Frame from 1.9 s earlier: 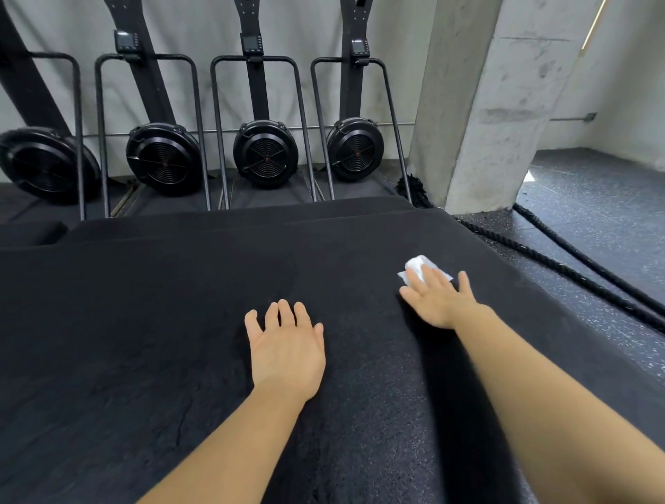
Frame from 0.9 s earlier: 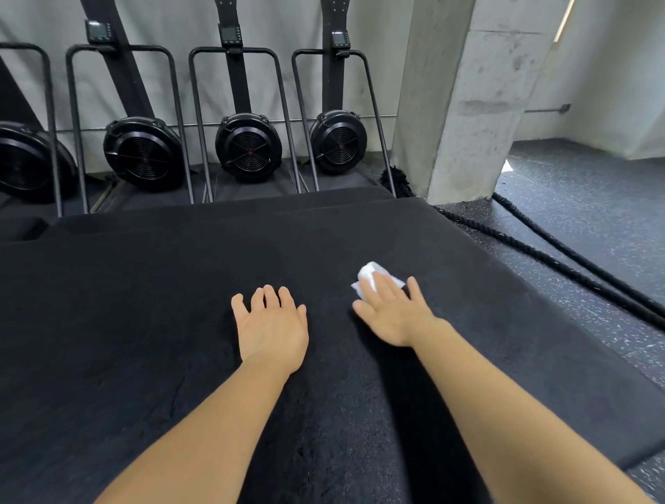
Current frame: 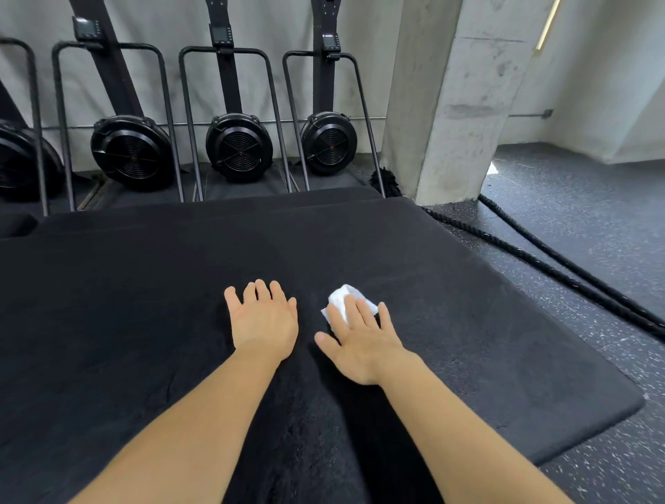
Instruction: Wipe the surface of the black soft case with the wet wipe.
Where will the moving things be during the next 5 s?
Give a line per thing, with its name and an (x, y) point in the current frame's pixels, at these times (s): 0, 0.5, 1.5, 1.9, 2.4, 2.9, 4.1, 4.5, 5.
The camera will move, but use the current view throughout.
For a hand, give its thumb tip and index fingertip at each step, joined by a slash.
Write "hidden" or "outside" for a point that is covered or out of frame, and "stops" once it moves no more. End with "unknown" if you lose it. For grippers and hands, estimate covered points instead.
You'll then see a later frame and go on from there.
white wet wipe: (348, 302) (415, 267) (398, 305) (422, 305) (380, 348) (444, 312) (457, 349) (393, 398) (464, 364)
left hand: (289, 296)/(271, 278) (288, 297)/(271, 277) (312, 349)/(288, 317) (312, 350)/(287, 320) (312, 353)/(286, 328) (313, 350)/(286, 323) (338, 391)/(311, 350) (340, 394)/(311, 356) (340, 392)/(309, 356)
right hand: (321, 333)/(329, 301) (394, 284)/(400, 266) (380, 327)/(379, 302) (388, 328)/(404, 299) (355, 379)/(356, 343) (414, 334)/(422, 306) (418, 376)/(430, 339) (353, 448)/(367, 386) (438, 395)/(439, 353)

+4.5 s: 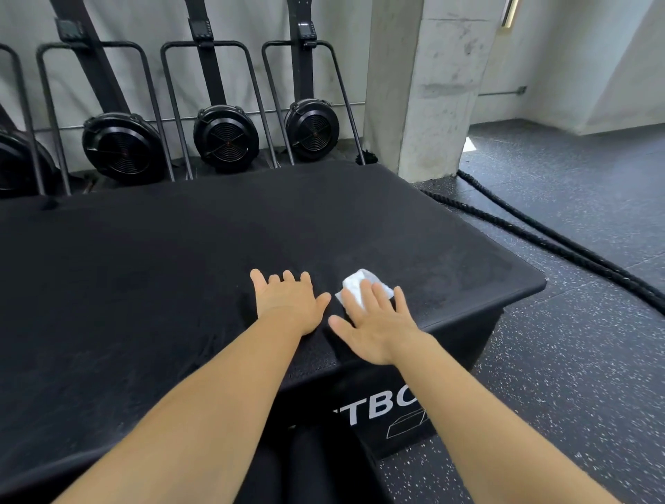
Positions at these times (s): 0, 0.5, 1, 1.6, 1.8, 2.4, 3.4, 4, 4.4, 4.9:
white wet wipe: (362, 287) (414, 265) (383, 290) (426, 288) (429, 289) (374, 312) (403, 296) (494, 263) (442, 282) (477, 257)
left hand: (324, 291)/(302, 273) (324, 290)/(300, 273) (324, 291)/(301, 273) (330, 308)/(308, 304) (330, 309)/(308, 302) (330, 308)/(308, 318) (364, 297)/(353, 310) (362, 296)/(351, 310) (360, 294)/(355, 307) (368, 297)/(354, 304)
right hand: (333, 316)/(344, 285) (395, 286)/(398, 263) (350, 318)/(367, 284) (405, 314)/(408, 283) (397, 312)/(411, 281) (357, 345)/(360, 305) (389, 321)/(384, 294) (471, 272)/(480, 256) (425, 305)/(421, 281) (445, 267)/(458, 253)

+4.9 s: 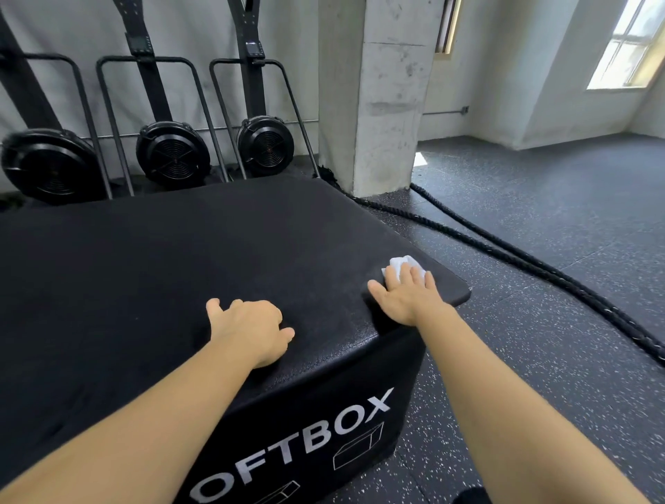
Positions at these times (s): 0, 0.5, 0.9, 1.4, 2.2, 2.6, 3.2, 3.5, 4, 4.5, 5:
white wet wipe: (404, 270) (327, 279) (398, 252) (326, 283) (370, 255) (314, 277) (368, 244) (351, 249) (328, 246) (352, 239) (314, 245)
left hand: (287, 321)/(275, 329) (290, 321)/(277, 321) (291, 322)/(277, 316) (277, 311)/(271, 319) (282, 291)/(265, 279) stops
right hand: (372, 282)/(387, 267) (320, 298)/(314, 287) (378, 264)/(387, 250) (302, 309)/(308, 286) (346, 272)/(354, 259) (287, 306)/(298, 279) (357, 257)/(354, 252) (328, 265)/(336, 259) (316, 261)/(311, 251) (327, 252)/(337, 244) (303, 260)/(297, 248)

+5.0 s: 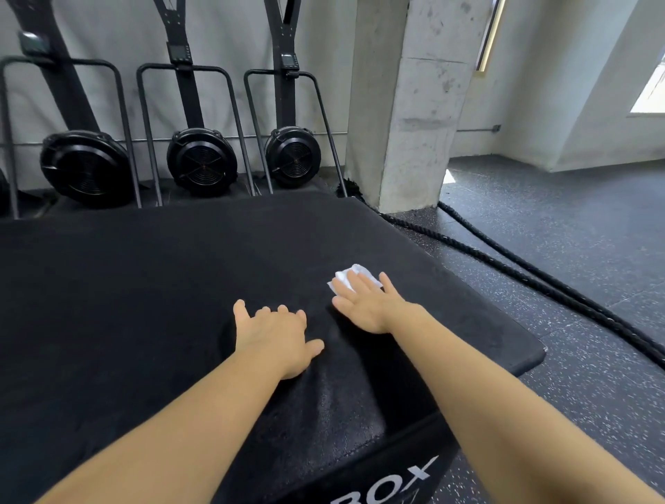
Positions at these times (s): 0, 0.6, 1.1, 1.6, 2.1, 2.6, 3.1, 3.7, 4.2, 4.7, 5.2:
white wet wipe: (354, 279) (406, 251) (322, 265) (390, 237) (309, 248) (379, 231) (302, 240) (343, 231) (332, 220) (330, 220) (332, 207)
left hand: (321, 335)/(301, 311) (313, 276)/(288, 293) (284, 269)/(256, 259) (286, 270)/(256, 259) (285, 269)/(257, 256) (286, 269)/(257, 257) (285, 269)/(256, 258) (286, 267)/(257, 254) (282, 238)/(258, 237) stops
right hand: (341, 296)/(333, 279) (382, 261)/(388, 250) (308, 289)/(305, 266) (373, 253)/(376, 237) (296, 267)/(292, 250) (358, 243)/(366, 230) (287, 259)/(287, 243) (324, 248)/(327, 232) (328, 238)/(317, 225) (310, 234)/(315, 220) (328, 222)/(318, 210)

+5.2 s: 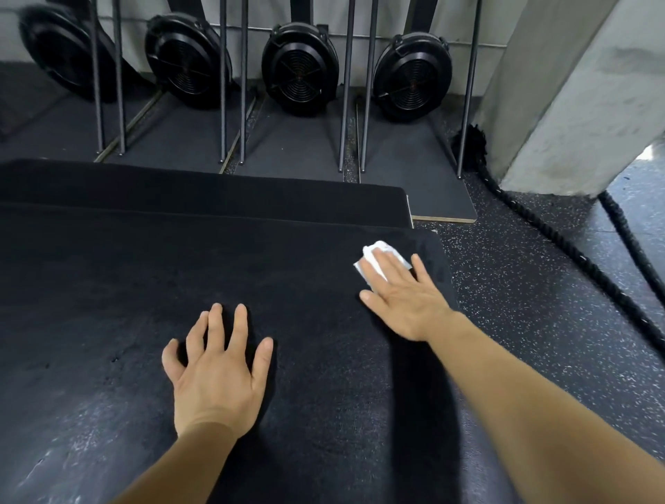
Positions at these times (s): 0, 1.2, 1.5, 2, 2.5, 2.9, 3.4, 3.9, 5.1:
white wet wipe: (381, 261) (387, 229) (282, 226) (366, 224) (346, 240) (424, 230) (379, 265) (421, 240) (440, 262)
right hand: (362, 290)/(360, 255) (346, 240)/(374, 223) (239, 240)/(264, 224) (345, 238)/(355, 218) (325, 263)/(331, 233) (402, 244)/(417, 226) (347, 297)/(362, 260) (392, 257)/(406, 234) (409, 281)/(429, 255)

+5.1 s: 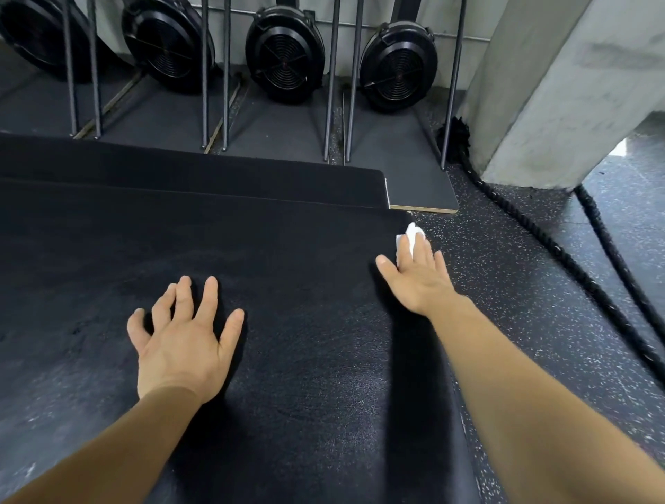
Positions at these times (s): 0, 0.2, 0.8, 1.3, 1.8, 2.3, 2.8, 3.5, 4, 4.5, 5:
white wet wipe: (412, 240) (393, 273) (414, 257) (389, 309) (424, 297) (382, 363) (416, 345) (357, 466) (453, 402) outside (471, 497)
left hand: (234, 309)/(208, 274) (233, 310)/(208, 276) (234, 311)/(209, 277) (233, 311)/(207, 278) (232, 312)/(208, 279) (235, 316)/(209, 281) outside/(243, 387) (284, 501)/(250, 382) (282, 502)/(249, 384) (279, 501)/(245, 395) outside
right hand: (381, 258)/(402, 234) (349, 300)/(378, 263) (386, 280)/(402, 249) (338, 341)/(376, 297) (388, 315)/(410, 283) (319, 401)/(366, 349) (375, 371)/(398, 328) outside/(329, 445) (421, 433)/(445, 379) outside outside/(454, 462)

